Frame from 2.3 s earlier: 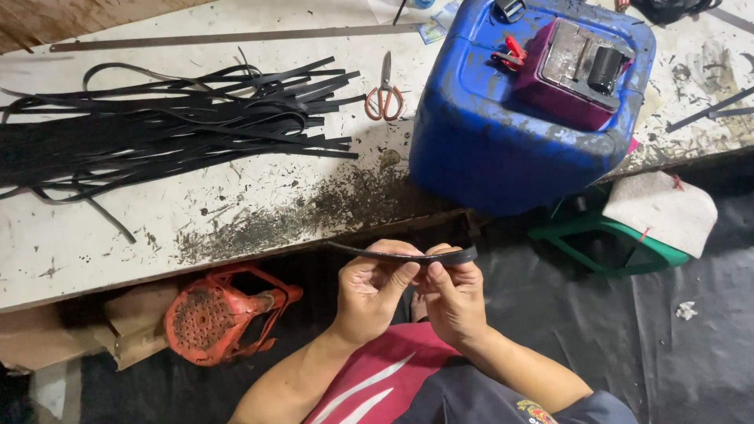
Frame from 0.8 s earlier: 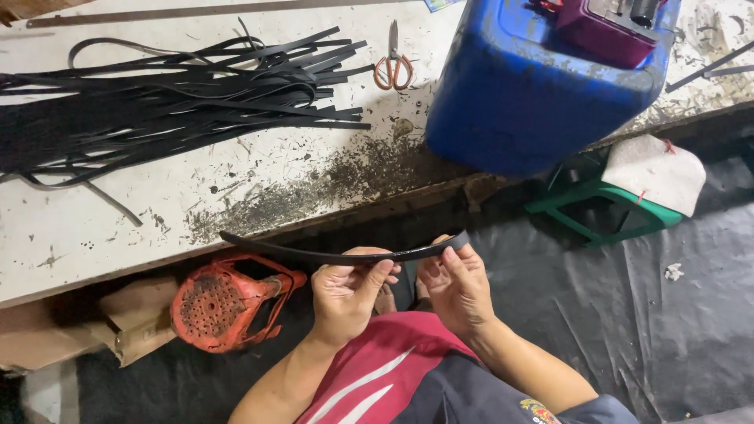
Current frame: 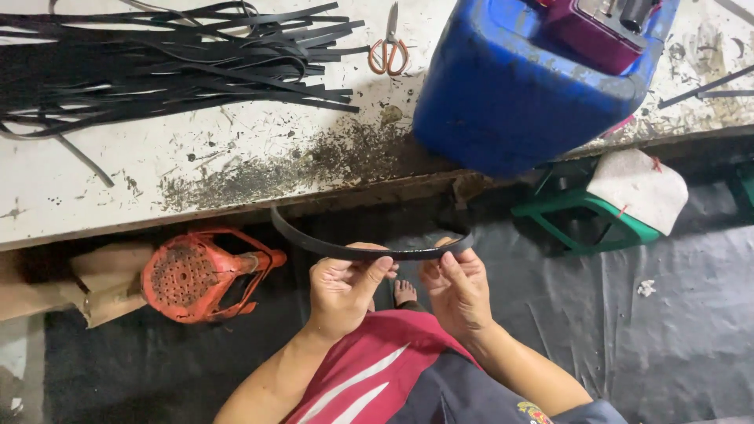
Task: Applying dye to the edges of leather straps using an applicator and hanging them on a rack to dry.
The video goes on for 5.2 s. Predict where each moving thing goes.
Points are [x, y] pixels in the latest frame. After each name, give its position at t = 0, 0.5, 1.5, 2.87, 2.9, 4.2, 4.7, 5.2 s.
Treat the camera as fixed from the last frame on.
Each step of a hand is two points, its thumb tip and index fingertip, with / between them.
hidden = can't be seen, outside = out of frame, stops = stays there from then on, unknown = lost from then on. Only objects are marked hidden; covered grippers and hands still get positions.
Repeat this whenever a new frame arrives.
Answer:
black leather strap: [377, 254] [437, 275] [470, 283] [437, 324] [434, 327] [375, 338] [389, 312] [404, 303]
left hand: [390, 257]/[391, 257] [463, 280]/[463, 282] [480, 294]/[476, 285] [440, 340]/[442, 336] [443, 344]/[443, 335] [347, 354]/[356, 350] [331, 341]/[341, 343] [324, 341]/[330, 340]
right hand: [442, 254]/[442, 254] [476, 274]/[473, 275] [521, 276]/[517, 280] [493, 307]/[486, 310] [486, 312]/[480, 317] [431, 329]/[426, 324] [506, 289]/[509, 300] [551, 278]/[562, 287]

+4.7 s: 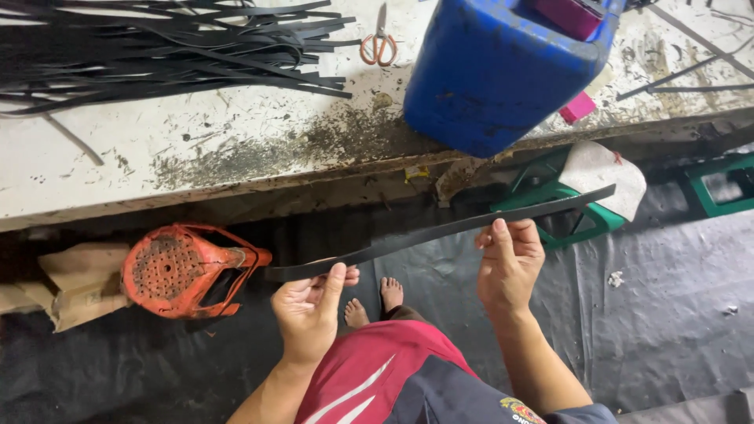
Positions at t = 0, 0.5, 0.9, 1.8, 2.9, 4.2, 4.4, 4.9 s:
black leather strap: [395, 244] [408, 235] [354, 224] [266, 269] outside outside outside hidden
left hand: [341, 267]/[350, 273] [333, 269]/[338, 272] [326, 274]/[326, 270] [262, 305]/[264, 308] outside outside outside unknown
right hand: [500, 222]/[503, 232] [539, 210]/[548, 217] [471, 193]/[478, 191] [325, 212]/[331, 206] outside outside outside unknown

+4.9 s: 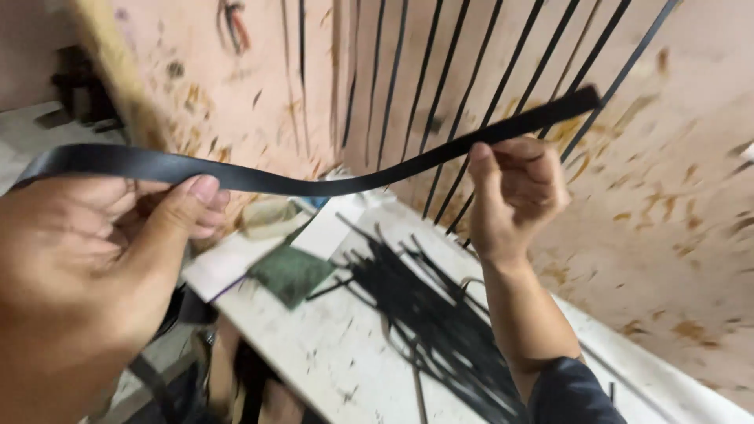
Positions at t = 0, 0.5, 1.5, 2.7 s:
black leather strap: [283, 185] outside outside outside
left hand: [207, 177]/[222, 191] outside outside outside
right hand: [483, 145]/[492, 156] outside outside outside

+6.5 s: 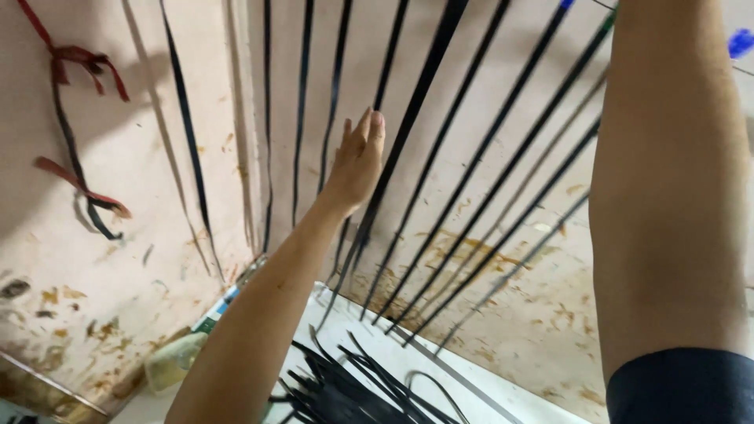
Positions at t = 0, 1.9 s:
black leather strap: [401, 139] outside
left hand: [381, 112]/[372, 111] [214, 75]/[194, 40]

